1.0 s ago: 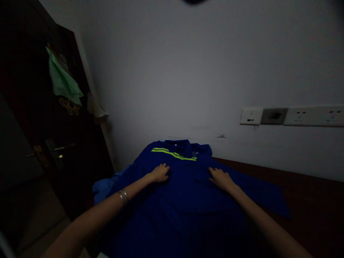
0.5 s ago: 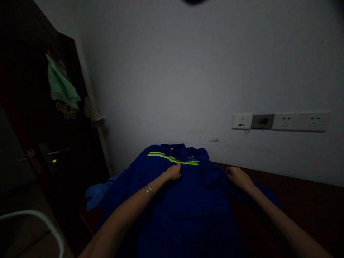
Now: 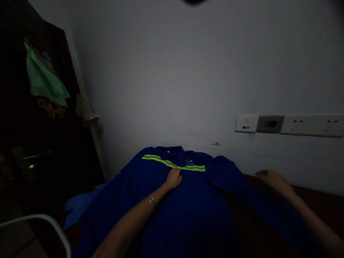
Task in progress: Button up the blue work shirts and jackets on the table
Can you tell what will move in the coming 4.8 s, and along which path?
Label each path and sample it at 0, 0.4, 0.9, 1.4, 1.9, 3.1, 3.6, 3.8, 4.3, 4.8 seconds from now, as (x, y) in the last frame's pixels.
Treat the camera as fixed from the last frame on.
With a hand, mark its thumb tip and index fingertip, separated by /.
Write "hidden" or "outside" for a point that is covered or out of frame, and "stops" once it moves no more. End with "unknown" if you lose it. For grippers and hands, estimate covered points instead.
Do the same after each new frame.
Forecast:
dark blue work jacket with reflective stripes: (169, 204) (170, 195) (172, 189) (171, 189) (171, 189) (170, 197) (170, 195) (171, 194) (169, 192) (169, 191)
left hand: (180, 176)/(181, 173) (170, 163)/(171, 158) (169, 159)/(171, 158) (176, 156)/(177, 157) (173, 158)/(174, 159) (164, 159)/(164, 161) (160, 155)/(159, 157) (151, 150)/(150, 152) (145, 150)/(144, 152) (142, 146)/(141, 146)
right hand: (258, 175)/(254, 175) (209, 153)/(206, 152) (184, 161)/(180, 158) (179, 160)/(177, 154) (185, 152)/(183, 152) (186, 163)/(189, 168) (187, 165)/(184, 158) (197, 157)/(194, 155) (199, 152)/(198, 151) (201, 151)/(199, 149)

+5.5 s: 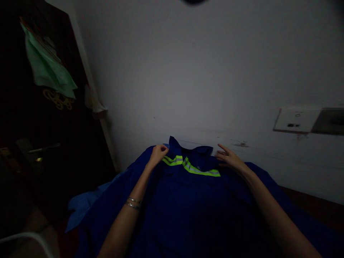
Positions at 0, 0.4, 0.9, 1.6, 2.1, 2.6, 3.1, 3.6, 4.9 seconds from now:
left hand: (169, 150)/(169, 150) (183, 165)/(182, 163) (181, 157)/(182, 159) (185, 153)/(185, 155) (188, 156)/(187, 157) (187, 157)/(185, 160) (188, 157)/(182, 160) (189, 157)/(186, 160) (178, 166)/(190, 159)
right hand: (214, 155)/(218, 145) (213, 154)/(209, 151) (203, 155)/(198, 153) (188, 160)/(187, 160) (190, 161)/(189, 161) (186, 162)/(187, 164) (184, 164)/(185, 165) (186, 162)/(186, 164) (189, 161)/(188, 161)

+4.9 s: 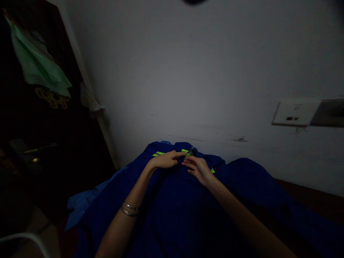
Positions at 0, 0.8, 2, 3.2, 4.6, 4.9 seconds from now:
left hand: (175, 163)/(188, 155) (180, 173)/(182, 174) (179, 159)/(180, 161) (180, 162)/(182, 163) (182, 157)/(182, 158) (172, 149)/(172, 151)
right hand: (187, 157)/(186, 158) (188, 160)/(189, 161) (185, 162)/(189, 171) (184, 165)/(184, 163) (186, 161)/(186, 160) (192, 156)/(191, 156)

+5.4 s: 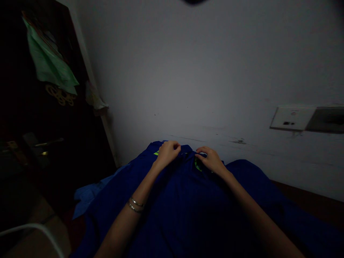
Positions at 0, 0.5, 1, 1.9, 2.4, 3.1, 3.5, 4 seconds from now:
dark blue work jacket with reflective stripes: (181, 201) (178, 214) (174, 221) (174, 213) (173, 207) (171, 203) stops
left hand: (179, 148)/(180, 148) (181, 156)/(182, 157) (181, 173)/(177, 176) (178, 188)/(177, 191) (159, 168)/(163, 164) (162, 159)/(163, 158) (161, 148)/(160, 151) (164, 155)/(163, 159)
right hand: (196, 155)/(195, 154) (195, 155)/(195, 154) (200, 155)/(199, 154) (189, 164)/(186, 160) (180, 156)/(175, 155) (165, 162)/(163, 159) (167, 157)/(165, 156) (166, 162)/(162, 161)

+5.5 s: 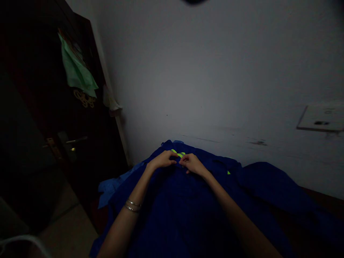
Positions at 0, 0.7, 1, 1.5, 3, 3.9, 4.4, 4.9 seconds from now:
left hand: (176, 161)/(180, 157) (175, 161)/(175, 163) (175, 159)/(176, 160) (176, 157)/(177, 159) (177, 154)/(178, 156) (174, 159)/(175, 162) (177, 159)/(180, 158) (178, 158)/(180, 158)
right hand: (179, 163)/(180, 164) (180, 162)/(180, 163) (180, 163)/(181, 165) (181, 163)/(182, 164) (181, 161)/(178, 157) (182, 161)/(181, 158) stops

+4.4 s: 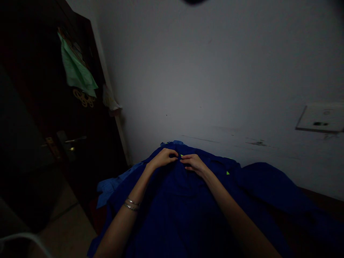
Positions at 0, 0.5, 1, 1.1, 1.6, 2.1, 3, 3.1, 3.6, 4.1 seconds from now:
dark blue work jacket with reflective stripes: (187, 200) (186, 201) (186, 201) (186, 200) (186, 201) (187, 201) (186, 207) stops
left hand: (176, 159)/(179, 158) (177, 158)/(179, 158) (178, 159)/(178, 161) (178, 159)/(179, 160) (178, 159)/(181, 159) (178, 157)/(180, 157) (167, 155)/(168, 155) (171, 153)/(172, 152) (206, 173)/(211, 174) (198, 166)/(198, 163)
right hand: (181, 162)/(180, 158) (181, 157)/(181, 160) (181, 159)/(183, 164) (182, 158)/(182, 163) (182, 160)/(183, 165) (183, 157)/(183, 161) (204, 143)/(200, 145) (210, 145)/(206, 147) (221, 177)/(217, 177) (221, 187)/(217, 184)

